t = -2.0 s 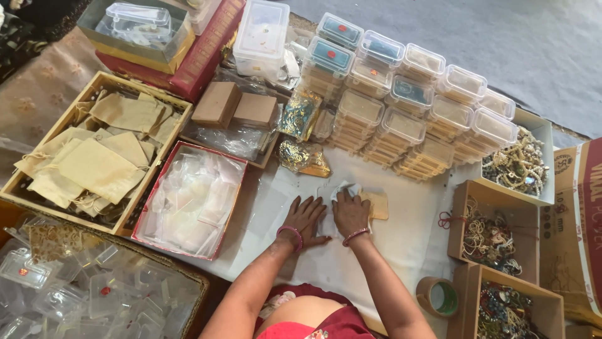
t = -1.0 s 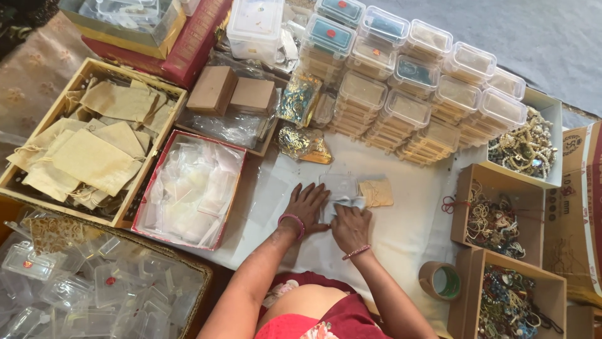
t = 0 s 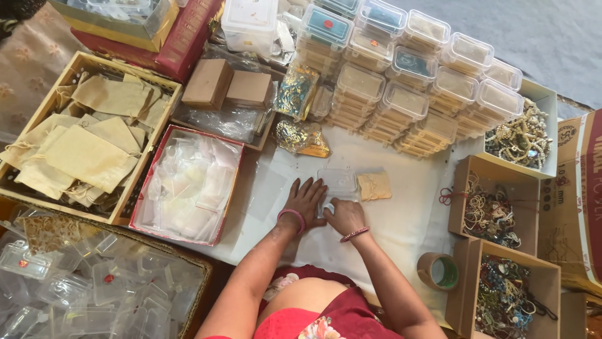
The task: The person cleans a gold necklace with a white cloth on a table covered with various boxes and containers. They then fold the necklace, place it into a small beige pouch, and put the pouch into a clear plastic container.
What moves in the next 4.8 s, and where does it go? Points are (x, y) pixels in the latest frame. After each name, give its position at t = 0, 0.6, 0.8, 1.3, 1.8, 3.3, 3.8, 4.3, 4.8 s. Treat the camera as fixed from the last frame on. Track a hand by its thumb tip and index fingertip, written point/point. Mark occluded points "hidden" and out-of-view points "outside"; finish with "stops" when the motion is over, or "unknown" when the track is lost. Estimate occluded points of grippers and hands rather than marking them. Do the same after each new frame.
white cloth: (339, 206) (334, 204) (338, 204) (342, 210) (343, 235) (324, 203) (323, 223) (334, 223) (335, 221)
clear plastic hinged container: (336, 187) (336, 187) (335, 188) (336, 187) (336, 206) (318, 201) (326, 204) (327, 204) (319, 209)
left hand: (325, 223)/(324, 185) (326, 222)/(323, 185) (326, 223)/(323, 185) (320, 222)/(324, 185) (332, 234)/(333, 211) (293, 184)/(312, 192) (304, 187)/(317, 191) (306, 187)/(313, 196) (299, 186)/(308, 193)
right hand: (326, 209)/(334, 208) (324, 217)/(324, 200) (320, 220)/(330, 200) (316, 208)/(333, 213) (337, 228)/(334, 219) (317, 197)/(325, 174) (317, 241)/(312, 220) (329, 235)/(322, 217) (344, 232)/(333, 225)

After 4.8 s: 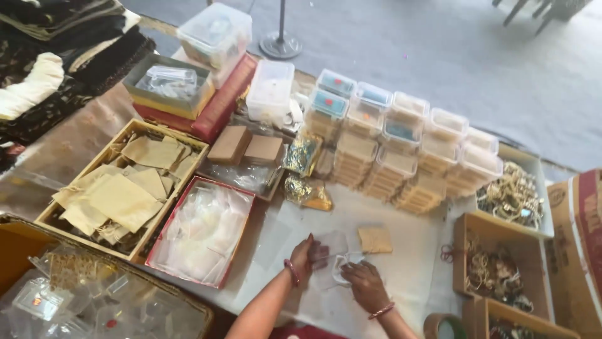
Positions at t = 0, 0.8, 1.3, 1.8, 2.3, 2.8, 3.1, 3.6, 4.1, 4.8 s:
white cloth: (344, 268) (331, 282) (322, 246) (322, 247) (325, 250) (332, 245) (333, 251) (318, 257) (332, 254) (344, 263)
clear plastic hinged container: (330, 257) (329, 260) (315, 255) (316, 253) (317, 251) (318, 249) (316, 253) (317, 253) (318, 253) (330, 240)
left hand: (310, 233)/(319, 240) (305, 233)/(313, 237) (294, 230)/(308, 236) (289, 232)/(302, 241) (290, 231)/(308, 239) (295, 225)/(311, 231) (292, 225)/(310, 234) (289, 225)/(309, 229) (296, 226)/(316, 232) (313, 221)/(316, 224)
right hand: (354, 281)/(343, 272) (338, 298)/(330, 288) (303, 265)/(307, 240) (303, 265)/(302, 245) (308, 256)/(299, 240) (309, 248)/(307, 226) (322, 253)/(313, 233) (305, 263)/(296, 233) (317, 261)/(329, 229) (327, 276)/(321, 255)

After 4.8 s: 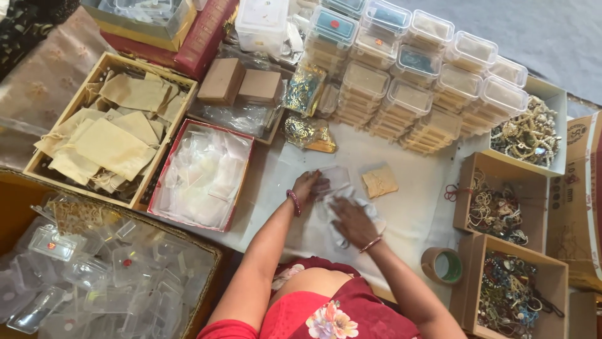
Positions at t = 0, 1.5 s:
white cloth: (350, 213) (335, 216)

